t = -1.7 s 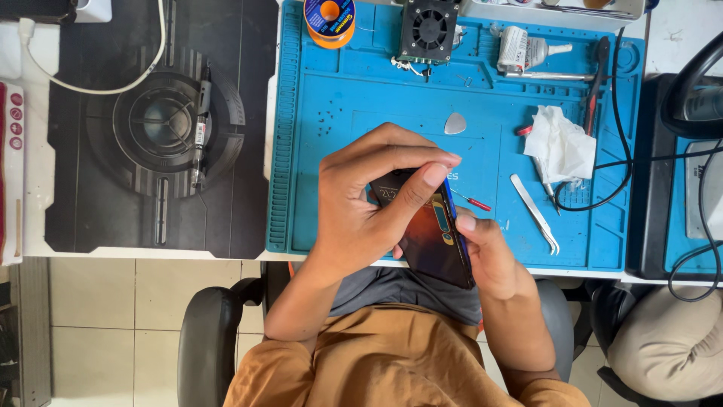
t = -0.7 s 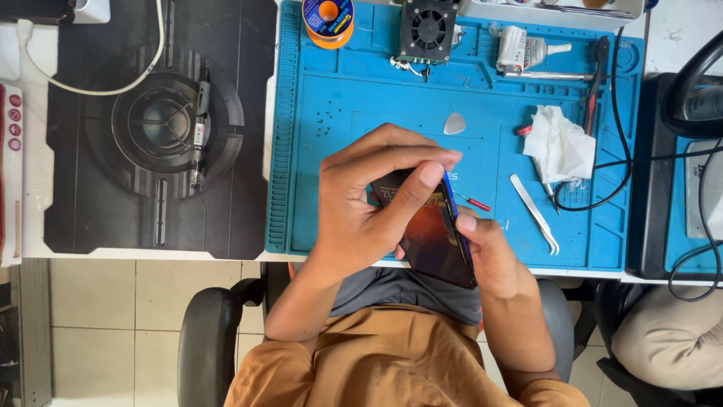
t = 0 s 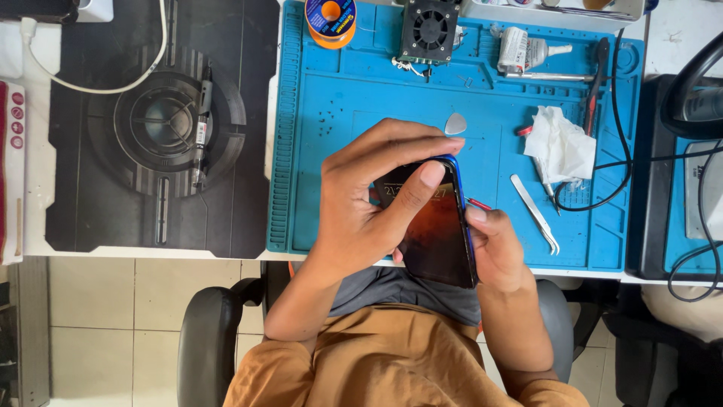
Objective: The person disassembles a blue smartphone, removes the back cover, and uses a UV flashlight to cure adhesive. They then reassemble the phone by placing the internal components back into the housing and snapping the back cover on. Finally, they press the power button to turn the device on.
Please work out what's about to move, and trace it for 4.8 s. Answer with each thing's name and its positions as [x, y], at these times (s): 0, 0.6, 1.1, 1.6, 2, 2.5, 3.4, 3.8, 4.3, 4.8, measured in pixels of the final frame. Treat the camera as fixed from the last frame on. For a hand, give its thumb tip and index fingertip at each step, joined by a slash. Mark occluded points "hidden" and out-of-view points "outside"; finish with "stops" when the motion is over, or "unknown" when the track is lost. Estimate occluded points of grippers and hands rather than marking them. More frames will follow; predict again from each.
blue smartphone: [429, 220] [429, 220] [429, 221] [430, 222] [433, 185] [454, 145] [436, 159] [447, 165] [449, 171] [451, 169]
left hand: [442, 166]/[450, 148] [437, 165]/[444, 147] [437, 168]/[445, 150] [440, 167]/[447, 150] [420, 144]/[392, 75] [475, 233]/[394, 106] [457, 243]/[399, 124] [459, 244]/[407, 121] stops
right hand: [474, 209]/[428, 200] [471, 208]/[426, 204] [474, 214]/[453, 195] [474, 211]/[450, 194] [485, 163]/[426, 158] [503, 132]/[442, 123] [473, 152]/[425, 142] [491, 143]/[446, 127] [497, 160]/[469, 80] [495, 160]/[468, 84]

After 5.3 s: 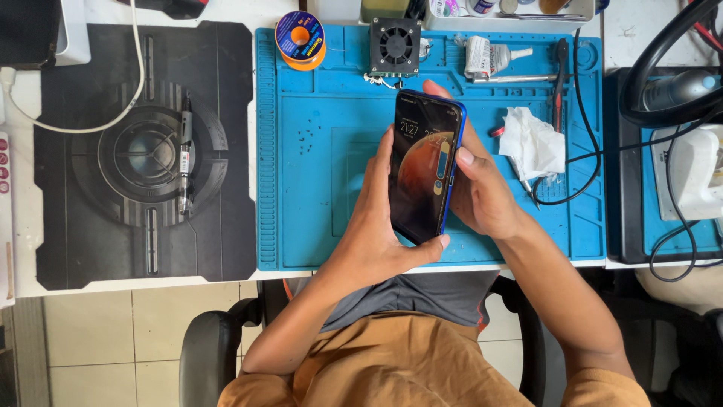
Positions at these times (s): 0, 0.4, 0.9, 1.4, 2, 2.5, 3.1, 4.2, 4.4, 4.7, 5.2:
blue smartphone: [425, 165] [419, 168] [413, 176] stops
left hand: [445, 240]/[386, 127] [440, 244]/[387, 130] [438, 248]/[386, 132] stops
right hand: [462, 150]/[431, 89] [445, 166]/[426, 88] [440, 174]/[422, 91] [441, 176]/[423, 91] [443, 176]/[423, 90] [449, 174]/[422, 90] [447, 172]/[421, 94] [446, 174]/[425, 94] [448, 169]/[424, 93] [443, 172]/[424, 93] [441, 170]/[423, 93]

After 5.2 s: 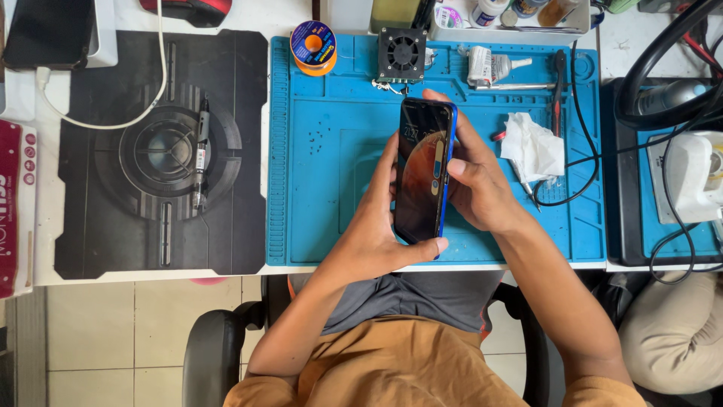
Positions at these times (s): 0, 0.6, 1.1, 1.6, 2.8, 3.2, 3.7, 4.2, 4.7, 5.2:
right hand: [449, 164]/[431, 97] [450, 165]/[436, 99] [457, 162]/[434, 100] [464, 154]/[442, 105] [462, 153]/[441, 105] [463, 154]/[442, 107] [460, 154]/[440, 108] [461, 153]/[442, 108] [448, 168]/[433, 104] [446, 173]/[432, 107]

